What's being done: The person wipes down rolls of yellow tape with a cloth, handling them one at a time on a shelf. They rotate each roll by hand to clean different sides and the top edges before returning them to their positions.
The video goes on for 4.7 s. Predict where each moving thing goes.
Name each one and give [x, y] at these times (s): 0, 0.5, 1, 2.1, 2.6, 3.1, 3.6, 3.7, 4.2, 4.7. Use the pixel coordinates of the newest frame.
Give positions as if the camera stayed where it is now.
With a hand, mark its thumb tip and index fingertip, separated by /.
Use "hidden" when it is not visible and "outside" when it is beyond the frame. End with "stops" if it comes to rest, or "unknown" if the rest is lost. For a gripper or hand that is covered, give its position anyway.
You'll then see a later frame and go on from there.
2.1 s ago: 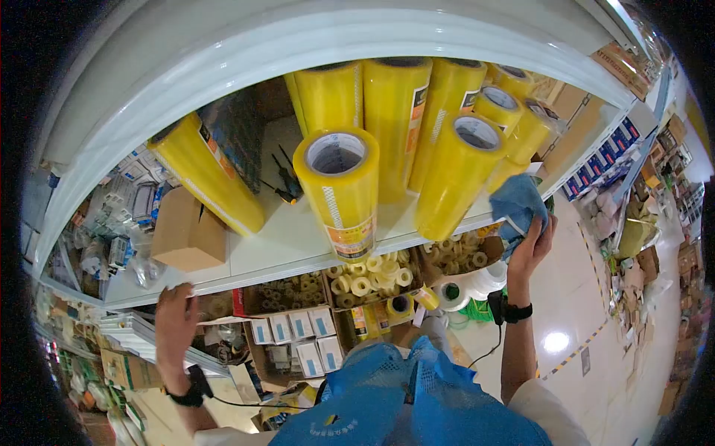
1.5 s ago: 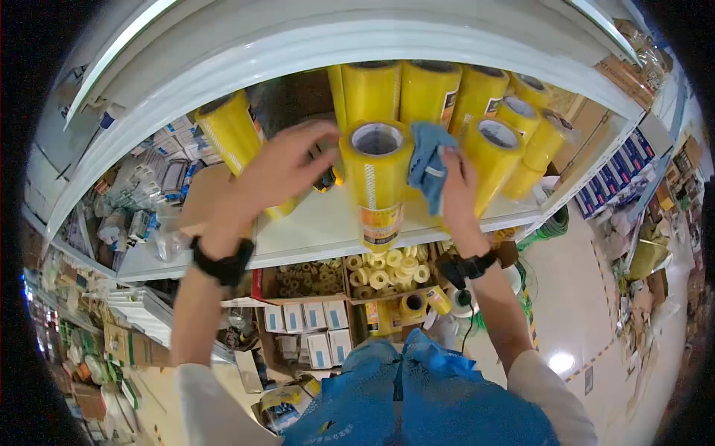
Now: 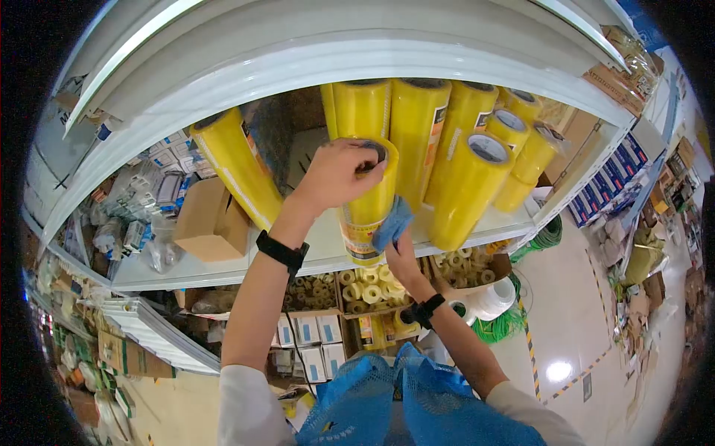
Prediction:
tall stack of yellow tape rolls: [366, 206] [359, 206] [363, 208] [359, 206] [351, 199] [365, 190] [360, 201] [361, 201] [359, 201] [362, 180]
blue cloth: [392, 223] [398, 182] [405, 232] [394, 226] [411, 183] [402, 205] [399, 215] [398, 229] [414, 146] [410, 160]
left hand: [384, 167]/[370, 168] [387, 171]/[374, 163] [371, 174]/[361, 175] [360, 165]/[351, 170] [374, 167]/[368, 166] [388, 165]/[379, 163] [340, 162]/[345, 170] [337, 156]/[339, 172] [343, 151]/[340, 166] [405, 172]/[385, 170]
right hand: [384, 236]/[392, 213] [360, 210]/[379, 169] [372, 245]/[378, 237] [391, 227]/[387, 228] [388, 193]/[375, 183] [391, 207]/[380, 199] [370, 230]/[382, 214] [376, 239]/[386, 223] [391, 165]/[391, 156] [391, 177]/[385, 166]

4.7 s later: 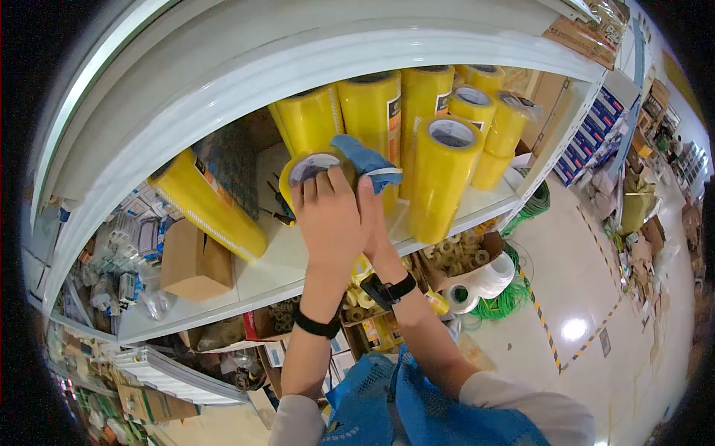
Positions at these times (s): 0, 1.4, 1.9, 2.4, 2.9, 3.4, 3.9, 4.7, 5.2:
tall stack of yellow tape rolls: [324, 195] [345, 211] [343, 199] [356, 197] [355, 202] [357, 189] [364, 185] [372, 188] [380, 186]
blue cloth: [370, 164] [393, 239] [386, 184] [398, 212] [402, 235] [407, 176] [407, 246] [408, 226] [418, 230]
left hand: [363, 181]/[341, 184] [311, 192]/[321, 186] [338, 195]/[331, 187] [362, 197]/[349, 179] [333, 196]/[332, 183] [361, 189]/[353, 176] [387, 191]/[365, 178] [375, 180]/[361, 170] [400, 181]/[379, 172]
right hand: [352, 187]/[345, 175] [370, 241]/[371, 244] [361, 196]/[355, 201] [372, 232]/[383, 209] [379, 233]/[381, 226] [395, 187]/[372, 189] [392, 229]/[375, 244] [388, 233]/[395, 218] [400, 224]/[399, 224]

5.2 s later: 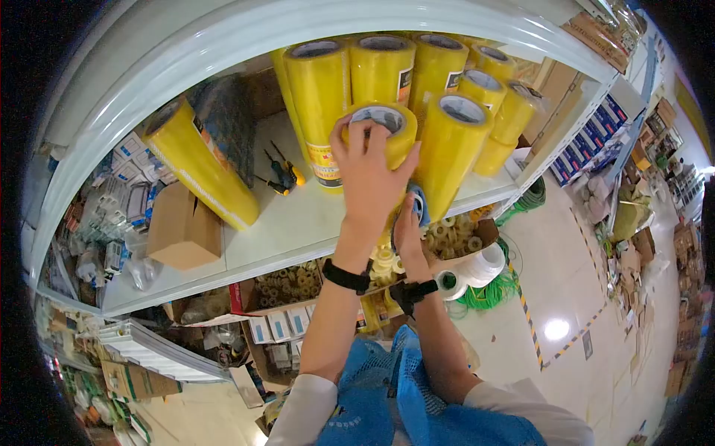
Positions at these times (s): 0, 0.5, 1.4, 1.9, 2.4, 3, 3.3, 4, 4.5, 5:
tall stack of yellow tape rolls: [382, 158] [379, 155] [376, 167] [374, 161] [371, 169] [369, 148] [375, 156] [358, 163] [346, 159] [344, 163]
blue cloth: [417, 206] [413, 199] [400, 217] [415, 177] [408, 196] [415, 216] [410, 206] [385, 206] [378, 144] [366, 185]
left hand: [409, 148]/[388, 136] [399, 148]/[384, 130] [389, 150]/[384, 127] [384, 156]/[378, 129] [467, 355]/[476, 336] [399, 163]/[403, 127] [398, 150]/[392, 119] [380, 144]/[329, 112] [359, 144]/[319, 109] [343, 151]/[315, 120]
right hand: [400, 198]/[398, 199] [385, 195]/[378, 206] [396, 214]/[385, 227] [389, 184]/[383, 195] [388, 211]/[396, 185] [388, 204]/[387, 200] [393, 214]/[400, 203] [376, 218]/[379, 204] [357, 178]/[367, 117] [350, 197]/[361, 148]

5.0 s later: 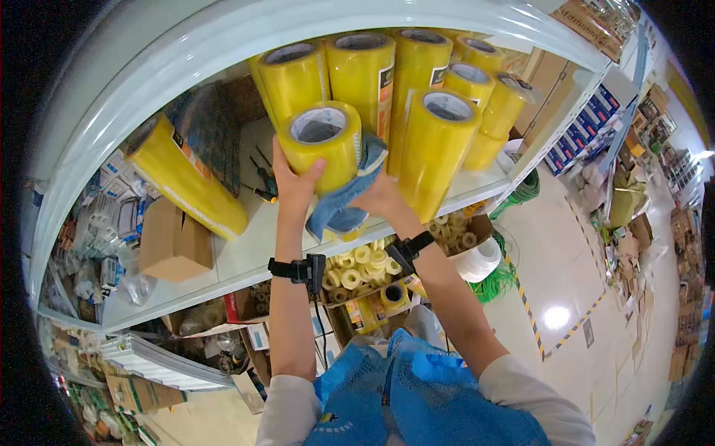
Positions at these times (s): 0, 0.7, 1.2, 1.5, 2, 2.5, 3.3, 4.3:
blue cloth: [350, 192] [364, 216] [339, 140] [344, 182] [369, 218] [337, 175] [362, 197] [358, 146]
left hand: [324, 158]/[294, 127] [347, 189]/[306, 164] [329, 196]/[306, 166] [327, 189]/[304, 168] [301, 195]/[312, 178] [303, 200]/[312, 185] [290, 188]/[301, 176] [293, 197]/[302, 181]
right hand: [335, 206]/[343, 153] [354, 232]/[359, 207] [321, 155]/[336, 105] [330, 178]/[346, 146] [349, 244]/[356, 213] [317, 179]/[335, 136] [335, 215]/[344, 188] [357, 147]/[349, 141]

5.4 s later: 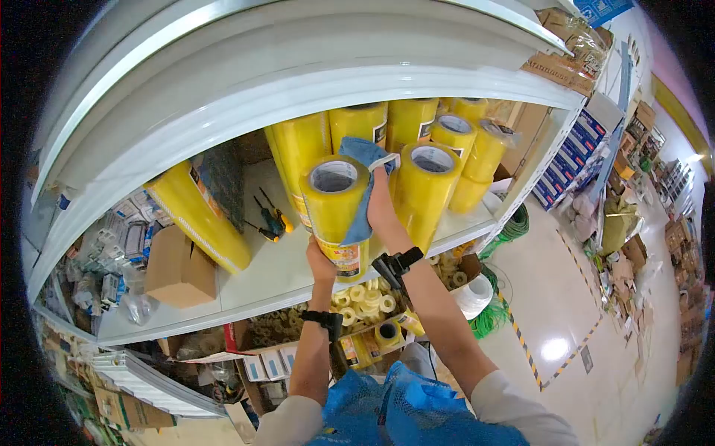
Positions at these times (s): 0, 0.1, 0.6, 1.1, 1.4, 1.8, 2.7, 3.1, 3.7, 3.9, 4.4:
blue cloth: [364, 173] [370, 190] [372, 250] [373, 203] [379, 239] [374, 245] [374, 257] [368, 256] [370, 201] [363, 216] [372, 255]
left hand: [313, 235]/[323, 225] [321, 239]/[318, 229] [315, 242]/[322, 232] [319, 253]/[321, 239] [321, 248]/[324, 236] [314, 239]/[324, 231] [309, 233]/[328, 224] [308, 229]/[311, 211] [310, 238]/[319, 222] [311, 244]/[316, 231] [304, 211]/[315, 197]
right hand: [377, 172]/[362, 164] [372, 183]/[358, 178] [365, 257]/[369, 243] [377, 181]/[361, 172] [373, 244]/[370, 237] [370, 241]/[363, 232] [375, 254]/[365, 249] [370, 225]/[361, 221] [353, 210]/[356, 194] [357, 194]/[353, 195] [375, 246]/[376, 244]

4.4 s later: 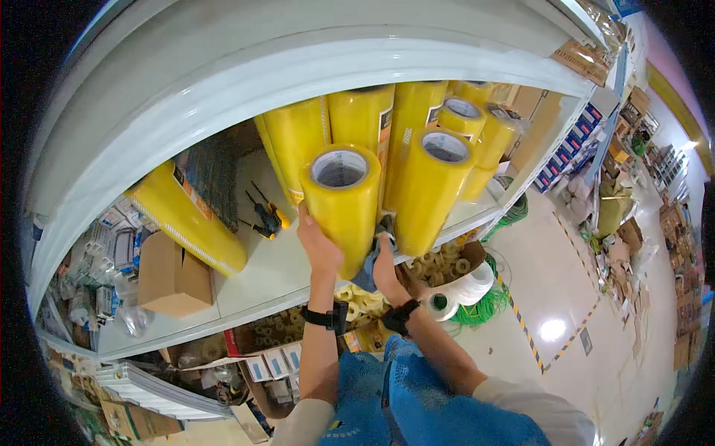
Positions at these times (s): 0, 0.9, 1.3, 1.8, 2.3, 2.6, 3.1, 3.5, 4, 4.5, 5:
tall stack of yellow tape rolls: [345, 212] [348, 204] [332, 209] [337, 209] [333, 209] [338, 208] [341, 207] [336, 213] [336, 215] [330, 214] [339, 214]
blue cloth: [375, 248] [373, 252] [358, 182] [365, 255] [362, 258] [366, 254] [369, 255] [360, 177] [365, 261] [359, 209] [370, 257]
left hand: [305, 209]/[316, 191] [312, 212]/[317, 199] [294, 215]/[311, 199] [305, 227]/[316, 209] [315, 224]/[314, 211] [321, 210]/[312, 199] [312, 215]/[309, 200] [300, 220]/[313, 204] [306, 239]/[311, 220] [299, 236]/[312, 219] [311, 239]/[312, 218]
right hand: [379, 239]/[379, 235] [371, 244]/[373, 223] [372, 158]/[360, 148] [364, 229]/[370, 215] [369, 212]/[360, 206] [370, 201]/[363, 191] [362, 231]/[367, 219] [371, 145]/[353, 145] [362, 232]/[363, 221] [364, 154]/[347, 151] [368, 220]/[365, 212]

